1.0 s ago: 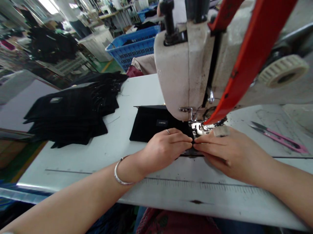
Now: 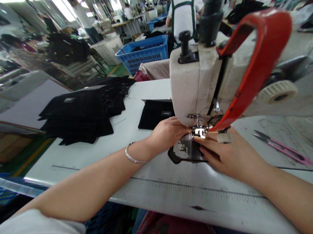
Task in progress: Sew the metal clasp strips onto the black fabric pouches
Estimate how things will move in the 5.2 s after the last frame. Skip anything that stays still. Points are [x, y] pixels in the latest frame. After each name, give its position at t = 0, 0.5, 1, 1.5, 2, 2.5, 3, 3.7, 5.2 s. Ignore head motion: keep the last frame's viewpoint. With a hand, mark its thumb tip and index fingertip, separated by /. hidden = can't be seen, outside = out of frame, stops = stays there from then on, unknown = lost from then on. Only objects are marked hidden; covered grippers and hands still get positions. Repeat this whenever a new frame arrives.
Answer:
black fabric pouch with clasp strip: [162, 114] [163, 172] [168, 176] [172, 162] [171, 162] [172, 178] [177, 175] [177, 164] [178, 165]
left hand: [189, 131]/[191, 134] [186, 145]/[191, 140] [188, 145]/[195, 136] [158, 153]/[150, 128] [188, 223]/[195, 195] [187, 153]/[195, 145] [187, 149]/[195, 141] [185, 202]/[193, 206] [191, 216]/[205, 215]
right hand: [202, 147]/[196, 140] [206, 153]/[194, 147] [207, 154]/[199, 154] [197, 158]/[185, 135] [219, 222]/[211, 230] [206, 164]/[192, 156] [205, 161]/[191, 152] [208, 217]/[203, 214] [215, 229]/[206, 225]

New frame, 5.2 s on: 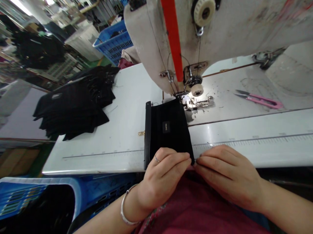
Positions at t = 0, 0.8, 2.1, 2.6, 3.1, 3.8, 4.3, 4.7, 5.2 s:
black fabric pouch with clasp strip: [169, 132] [168, 131] [167, 127] [163, 114] [162, 102] [157, 89] [156, 88] [157, 127] [163, 132]
left hand: [183, 166]/[194, 162] [187, 166]/[192, 161] [188, 165]/[190, 143] [176, 143]/[184, 141] [175, 123]/[181, 123] [174, 104]/[178, 107] [174, 104]/[178, 107] [173, 113]/[180, 110] [175, 117]/[184, 112]
right hand: [202, 170]/[195, 168] [199, 166]/[193, 161] [201, 166]/[189, 164] [192, 144]/[184, 143] [191, 126]/[182, 124] [187, 115]/[182, 109] [186, 115]/[182, 110] [190, 117]/[187, 116] [196, 119]/[183, 119]

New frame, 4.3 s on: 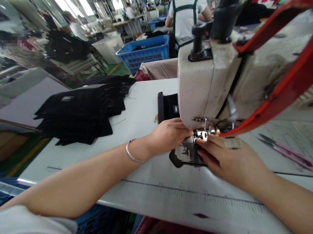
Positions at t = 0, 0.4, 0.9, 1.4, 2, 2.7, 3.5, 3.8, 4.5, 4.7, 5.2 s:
black fabric pouch with clasp strip: [173, 112] [166, 157] [173, 165] [171, 151] [172, 150] [167, 138] [167, 136] [166, 129] [167, 124] [168, 128] [166, 128]
left hand: [189, 133]/[192, 136] [187, 143]/[195, 141] [190, 150]/[200, 145] [196, 178]/[193, 167] [196, 179]/[195, 170] [193, 166]/[200, 152] [198, 162]/[200, 151] [198, 154]/[198, 145] [195, 145]/[198, 143] [196, 153]/[198, 148] [195, 148]/[198, 149]
right hand: [202, 149]/[197, 141] [207, 154]/[202, 150] [213, 158]/[198, 154] [218, 152]/[204, 151] [212, 161]/[204, 161] [212, 156]/[198, 148] [212, 156]/[201, 154] [213, 154]/[203, 150] [209, 145]/[200, 143] [211, 149]/[204, 145] [205, 148]/[203, 148]

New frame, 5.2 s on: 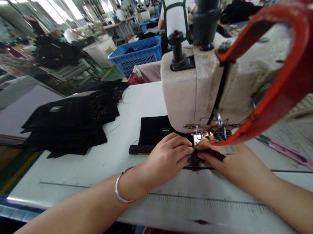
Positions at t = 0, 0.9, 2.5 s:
black fabric pouch with clasp strip: [161, 133] [162, 131] [161, 126]
left hand: [192, 152]/[195, 153] [192, 150]/[194, 152] [190, 141]/[193, 144]
right hand: [202, 151]/[200, 150] [204, 147]/[198, 150] [203, 142]/[195, 141]

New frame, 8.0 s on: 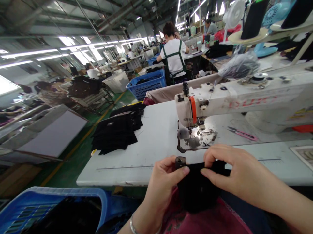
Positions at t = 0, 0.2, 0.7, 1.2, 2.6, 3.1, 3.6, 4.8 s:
black fabric pouch with clasp strip: [200, 185] [196, 182] [200, 182] [199, 186] [168, 156] [168, 156] [167, 155] [175, 146]
left hand: [189, 169]/[185, 166] [185, 165]/[179, 162] [184, 164]/[179, 160] [183, 167]/[179, 163] [180, 142]/[188, 138] [180, 142]/[188, 139] [181, 137]/[183, 138] [188, 131]/[189, 125]
right hand: [209, 168]/[211, 170] [218, 167]/[220, 166] [217, 164]/[220, 154] [220, 163]/[221, 157] unknown

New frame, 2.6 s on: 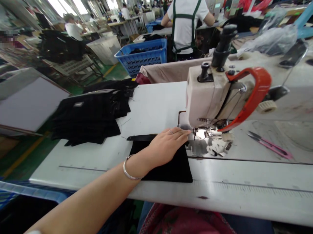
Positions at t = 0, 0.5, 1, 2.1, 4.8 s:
black fabric pouch with clasp strip: [161, 161] [161, 161] [161, 167] [172, 147] [173, 145]
left hand: [180, 143]/[191, 139] [180, 143]/[191, 140] [185, 142]/[187, 142] [192, 128]/[194, 121] [190, 142]/[198, 139]

